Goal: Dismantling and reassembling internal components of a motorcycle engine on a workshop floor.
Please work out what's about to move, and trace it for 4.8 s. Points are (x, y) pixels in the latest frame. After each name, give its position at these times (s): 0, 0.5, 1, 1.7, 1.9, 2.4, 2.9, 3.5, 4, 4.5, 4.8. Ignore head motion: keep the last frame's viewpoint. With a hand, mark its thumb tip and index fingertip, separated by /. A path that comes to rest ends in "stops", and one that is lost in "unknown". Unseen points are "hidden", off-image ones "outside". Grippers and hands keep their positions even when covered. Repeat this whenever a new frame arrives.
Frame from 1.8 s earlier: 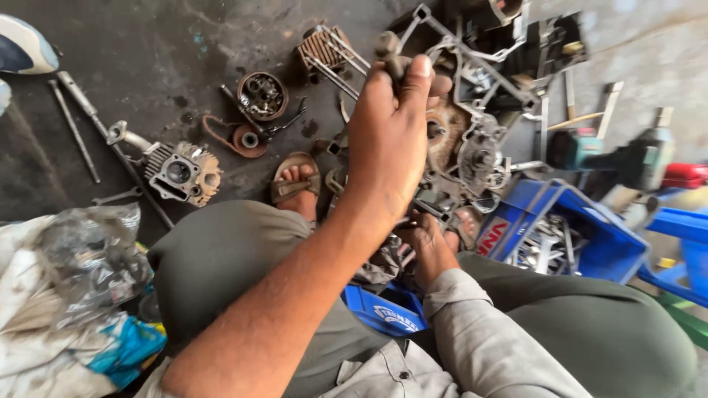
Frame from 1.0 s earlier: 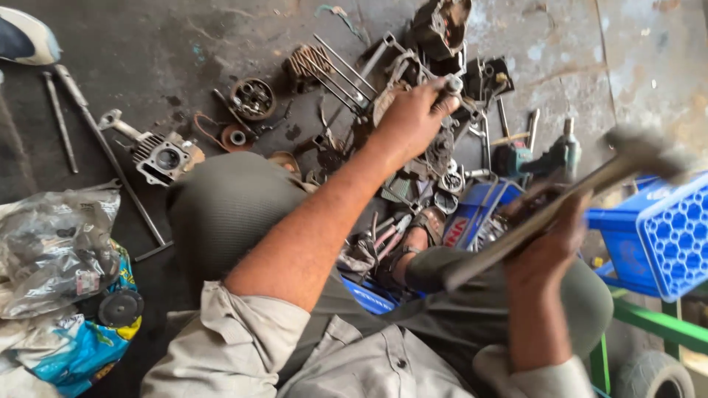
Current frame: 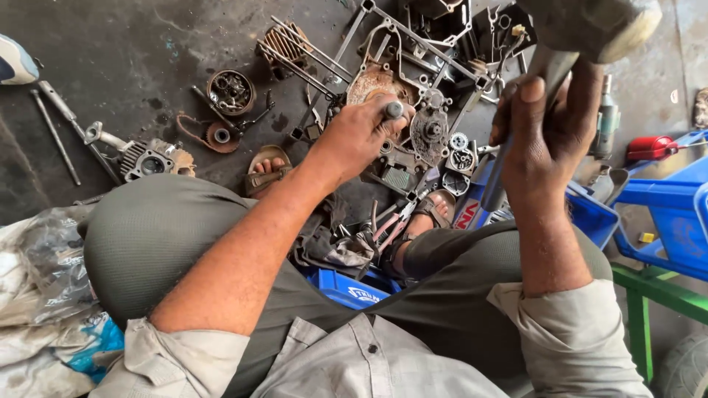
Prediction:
steel hand impact driver: (391, 114) (390, 112) (389, 112) (391, 114) (391, 113) hidden hidden (394, 96) (412, 66) (424, 70) (426, 73)
steel-handled club hammer: (545, 77) (529, 84) (505, 91) (486, 98) (485, 100) (477, 126) (479, 126) (516, 112) (529, 99) (532, 91) (529, 92)
left hand: (409, 122)/(406, 110) (406, 122)/(407, 112) (406, 121)/(409, 114) (404, 125)/(404, 116) (406, 125)/(409, 115) (378, 127)/(392, 104) (382, 127)/(396, 109) (404, 107)/(400, 84) (432, 85)/(429, 69) (443, 84)/(439, 72) (445, 85)/(441, 75)
right hand: (532, 82)/(560, 50) (514, 90)/(544, 50) (490, 97)/(521, 56) (464, 107)/(495, 64) (464, 106)/(495, 62) (430, 127)/(423, 83) (435, 127)/(424, 88) (474, 120)/(479, 93) (509, 104)/(550, 48) (506, 99)/(548, 45) (503, 100)/(542, 43)

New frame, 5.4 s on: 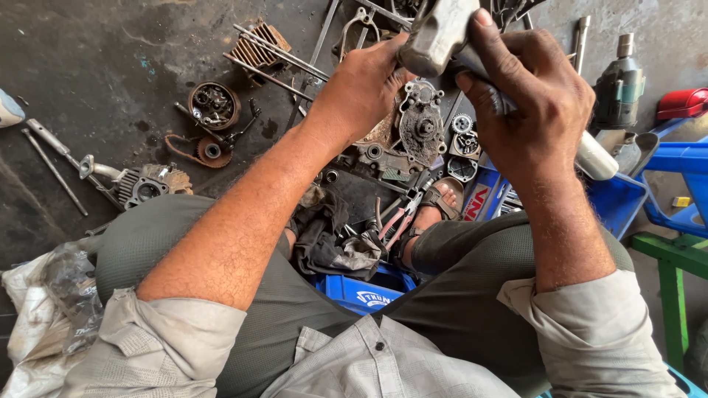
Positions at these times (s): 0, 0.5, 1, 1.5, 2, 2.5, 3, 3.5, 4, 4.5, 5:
steel hand impact driver: (400, 62) (400, 58) (399, 55) (398, 52) (405, 52) (407, 50) (410, 43) (388, 47) (380, 105) (375, 106) (377, 112)
steel-handled club hammer: (498, 88) (498, 82) (507, 93) (526, 103) (526, 71) (509, 91) (629, 87) (546, 79) (531, 99) (514, 109) (496, 132)
left hand: (416, 72)/(419, 37) (415, 72)/(417, 42) (395, 85)/(413, 45) (409, 72)/(392, 38) (422, 66)/(416, 48) (414, 66)/(416, 42) (420, 59)/(411, 25) (406, 63)/(397, 43) (389, 117)/(395, 105) (386, 117)/(388, 99) (388, 125)/(384, 114)
right hand: (471, 81)/(480, 27) (474, 81)/(484, 26) (466, 86)/(470, 37) (486, 116)/(479, 89) (507, 82)/(539, 22) (473, 85)/(481, 42) (498, 86)/(497, 69) (522, 83)/(577, 26) (503, 106)/(551, 48) (483, 117)/(521, 64) (460, 128)/(471, 86)

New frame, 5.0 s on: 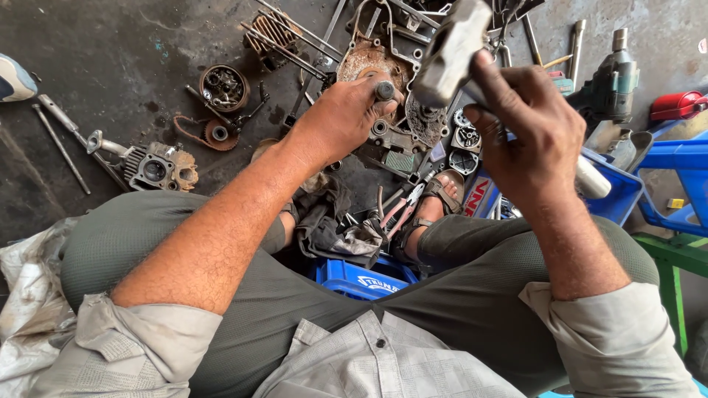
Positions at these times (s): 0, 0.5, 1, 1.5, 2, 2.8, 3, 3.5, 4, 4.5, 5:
steel hand impact driver: (383, 93) (379, 91) (386, 93) (383, 78) (383, 86) (381, 87) (381, 88) (361, 63) (395, 15) (397, 21) (402, 29)
steel-handled club hammer: (503, 111) (487, 118) (608, 126) (497, 98) (480, 115) (477, 124) (561, 106) (485, 118) (581, 47) (570, 40) (570, 40)
left hand: (394, 106)/(389, 96) (383, 102)/(385, 88) (390, 107)/(388, 77) (397, 93)/(393, 72) (393, 101)/(389, 68) (368, 103)/(395, 70) (385, 98)/(384, 78) (383, 71)/(382, 60) (423, 29)/(426, 21) (424, 31)/(420, 29) (424, 42)/(420, 38)
right hand: (467, 108)/(481, 61) (444, 117)/(442, 79) (538, 123)/(535, 128) (469, 112)/(506, 60) (453, 113)/(466, 67) (433, 134)/(410, 90) (476, 130)/(502, 96) (454, 132)/(441, 74) (562, 55)/outside (547, 51)/outside (549, 49)/outside

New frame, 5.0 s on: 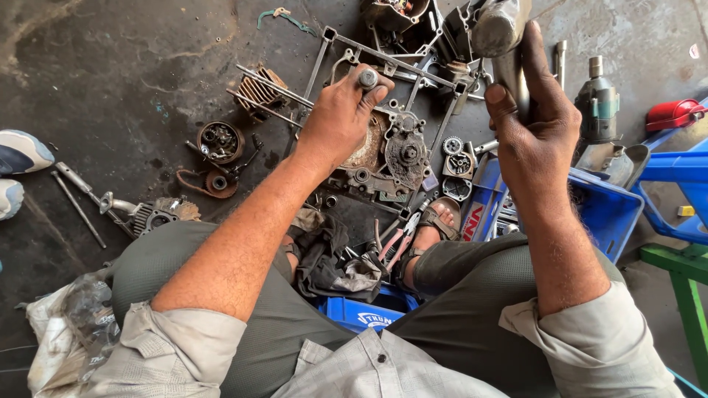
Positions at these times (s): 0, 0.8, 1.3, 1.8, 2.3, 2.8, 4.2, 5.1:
steel hand impact driver: (367, 82) (371, 88) (373, 90) (362, 81) (346, 68) (327, 54) (326, 135) (328, 135)
steel-handled club hammer: (509, 80) (482, 99) (463, 121) (453, 129) (439, 155) (485, 156) (388, 222) (407, 215)
small clear plastic bit case: (429, 182) (429, 182) (429, 182) (429, 182) (429, 182) (429, 182) hidden (440, 161)
left hand: (387, 91)/(385, 86) (388, 96)/(379, 88) (381, 100)/(378, 87) (368, 111)/(379, 75) (390, 102)/(391, 85) (337, 66)/(342, 56) (299, 147)/(308, 148) (318, 136)/(317, 134)
right hand: (493, 88)/(532, 38) (455, 104)/(488, 46) (438, 116)/(435, 68) (422, 124)/(407, 83) (434, 139)/(406, 103) (478, 139)/(505, 85) (396, 227)/(389, 220) (432, 152)/(438, 162)

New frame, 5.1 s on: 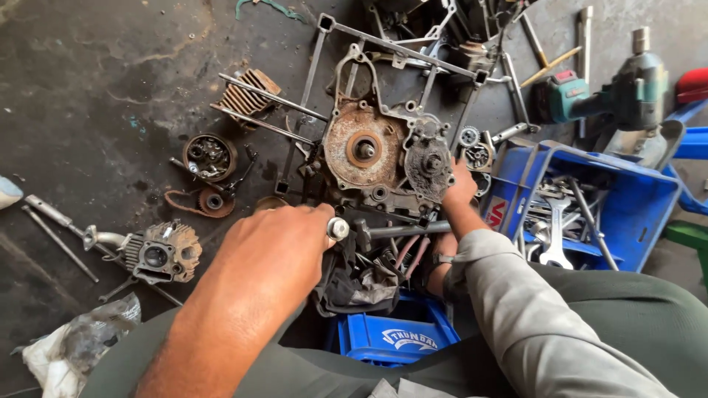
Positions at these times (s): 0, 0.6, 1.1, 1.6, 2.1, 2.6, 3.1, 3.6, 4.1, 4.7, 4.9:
steel hand impact driver: (334, 230) (319, 218) (127, 279) (248, 312) hidden hidden hidden hidden hidden hidden hidden
small clear plastic bit case: (459, 168) (487, 152) (548, 150) (544, 172) (511, 174) (478, 174) (453, 172) (417, 157) (417, 166) (400, 155) (399, 153)
left hand: (322, 235)/(320, 228) (303, 251)/(297, 244) (141, 278)/(132, 259) (244, 317)/(248, 301) (264, 300)/(266, 281) (213, 317)/(200, 299) (404, 303)/(372, 244) (388, 202)/(404, 188) (388, 212)/(403, 194) (362, 201)/(376, 183) (362, 205)/(379, 184)
right hand: (450, 159)/(456, 168) (467, 164)/(495, 155) (525, 226)/(564, 181) (521, 253)/(556, 217) (490, 265)/(520, 217) (467, 285)/(492, 225) (445, 289)/(465, 229) (436, 211)/(428, 184) (434, 193)/(428, 188) (421, 222)/(418, 199) (421, 215)/(425, 193)

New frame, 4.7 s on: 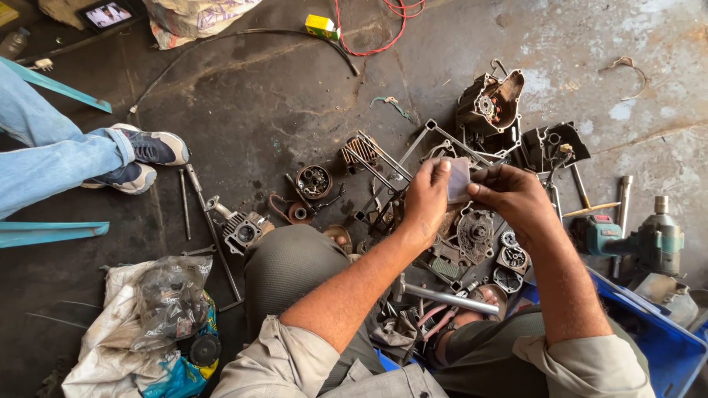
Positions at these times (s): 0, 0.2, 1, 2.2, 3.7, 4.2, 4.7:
small clear plastic bit case: (457, 180) (457, 179) (448, 173) (455, 170) (444, 176) (432, 170) (427, 171)
small steel screwdriver bit: hidden hidden hidden (473, 168) (492, 173) (450, 186) (444, 187)
left hand: (444, 163)/(450, 166) (444, 163)/(452, 165) (454, 152)/(448, 159) (438, 157)/(460, 155) (451, 161)/(449, 163) (442, 158)/(437, 158) (435, 159)/(429, 157)
right hand: (473, 188)/(473, 179) (473, 185)/(477, 178) (474, 177)/(466, 165) (483, 179)/(487, 158) (504, 175)/(504, 170) (452, 191)/(458, 188) (448, 193)/(449, 184)

